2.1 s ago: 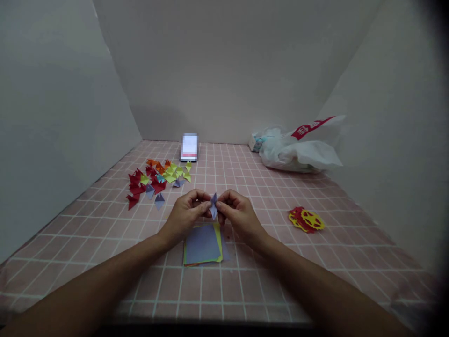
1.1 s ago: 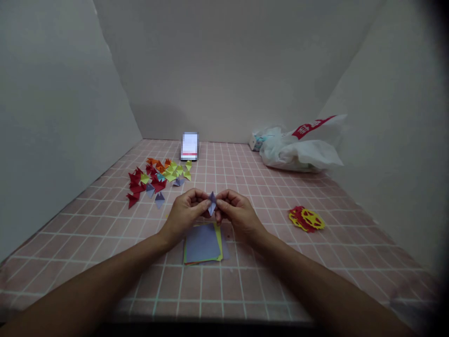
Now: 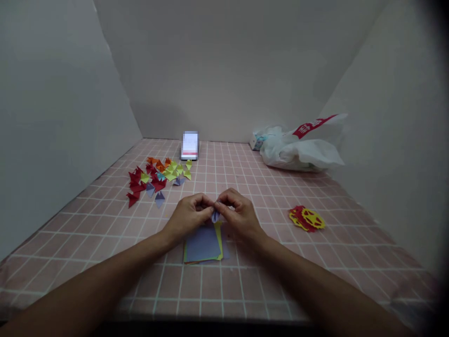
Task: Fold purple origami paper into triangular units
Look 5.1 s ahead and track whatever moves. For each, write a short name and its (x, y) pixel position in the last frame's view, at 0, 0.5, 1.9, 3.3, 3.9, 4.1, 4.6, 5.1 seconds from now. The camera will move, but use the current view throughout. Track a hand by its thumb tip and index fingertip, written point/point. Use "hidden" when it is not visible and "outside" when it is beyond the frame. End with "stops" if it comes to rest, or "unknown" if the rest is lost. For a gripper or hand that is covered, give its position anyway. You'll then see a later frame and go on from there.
folded purple origami paper: (215, 213) (211, 205) stops
left hand: (217, 209)/(215, 210) (214, 201)/(209, 202) (215, 207)/(210, 198) stops

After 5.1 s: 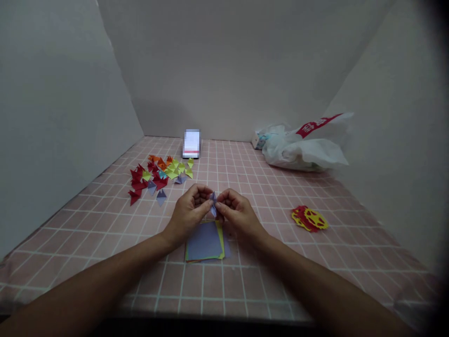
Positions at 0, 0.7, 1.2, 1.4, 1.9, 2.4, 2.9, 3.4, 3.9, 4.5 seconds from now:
left hand: (215, 202)/(212, 194) (216, 208)/(214, 194) (219, 209)/(214, 197) (218, 206)/(213, 195) (218, 205)/(213, 194) (218, 206)/(213, 196) (220, 206)/(215, 196) (219, 205)/(216, 207) (209, 195)/(207, 196) (209, 199)/(210, 200)

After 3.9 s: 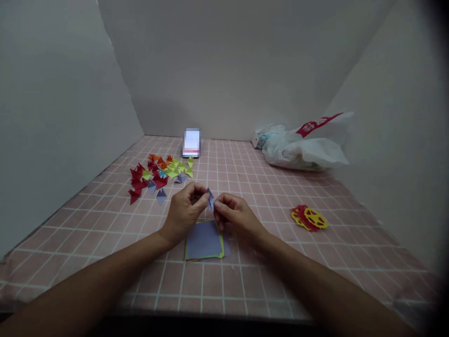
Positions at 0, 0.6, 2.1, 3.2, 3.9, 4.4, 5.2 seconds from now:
folded purple origami paper: (210, 199) (212, 201) (221, 203) (213, 192) (216, 204) (214, 201) (217, 196)
left hand: (209, 194)/(207, 195) (209, 198)/(210, 200) (217, 205)/(218, 199) (211, 193)/(208, 192) (218, 198)/(213, 203) (217, 196)/(211, 201) (217, 201)/(213, 196)
right hand: (212, 202)/(218, 211) (211, 207)/(217, 208) (218, 200)/(223, 204) (226, 190)/(224, 193) (216, 201)/(222, 206) (218, 198)/(221, 200) (216, 201)/(222, 200)

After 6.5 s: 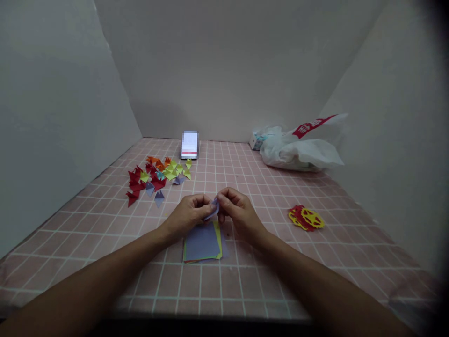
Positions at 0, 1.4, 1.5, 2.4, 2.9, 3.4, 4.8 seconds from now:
folded purple origami paper: (213, 208) (216, 202) (216, 202) (212, 199) (211, 197) (215, 205) (211, 204)
left hand: (221, 207)/(212, 213) (217, 203)/(211, 209) (217, 202)/(210, 208) (216, 204)/(209, 195) (209, 197)/(202, 188) (216, 202)/(211, 205) (211, 197)/(206, 204)
right hand: (216, 196)/(219, 205) (219, 193)/(224, 209) (219, 192)/(224, 209) (217, 195)/(221, 208) (213, 202)/(219, 212) (215, 198)/(220, 209) (207, 206)/(214, 215)

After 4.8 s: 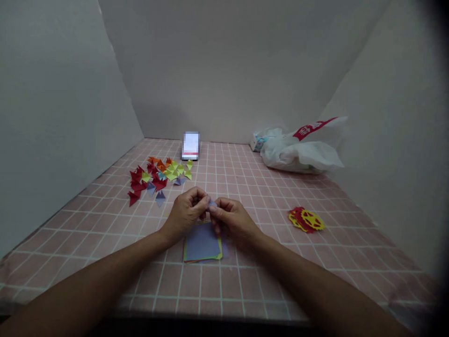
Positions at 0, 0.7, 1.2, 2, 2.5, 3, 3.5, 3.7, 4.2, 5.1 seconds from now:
left hand: (212, 198)/(207, 204) (216, 200)/(209, 205) (215, 199)/(206, 203) (215, 197)/(211, 209) (216, 199)/(211, 210) (219, 202)/(212, 211) (220, 206)/(213, 215) (220, 207)/(215, 214) (220, 203)/(214, 211) (219, 203)/(213, 213)
right hand: (208, 206)/(214, 216) (219, 191)/(223, 208) (218, 196)/(219, 202) (215, 198)/(217, 206) (214, 200)/(217, 206) (216, 200)/(219, 208) (219, 194)/(222, 210) (216, 197)/(222, 209) (224, 191)/(228, 203) (223, 193)/(226, 204)

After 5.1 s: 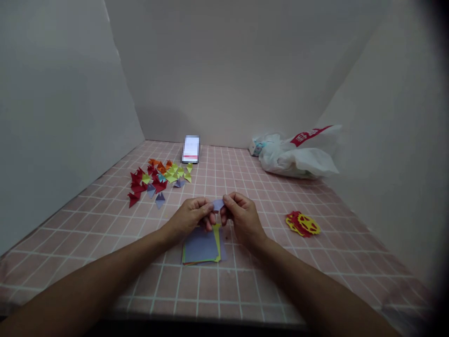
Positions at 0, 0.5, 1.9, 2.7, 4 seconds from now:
left hand: (219, 206)/(212, 215) (214, 208)/(217, 209) (213, 202)/(208, 200) (213, 203)/(208, 201) (217, 207)/(211, 207)
right hand: (222, 196)/(225, 207) (220, 197)/(224, 211) (216, 201)/(215, 207) (215, 202)/(214, 207) (215, 202)/(218, 209)

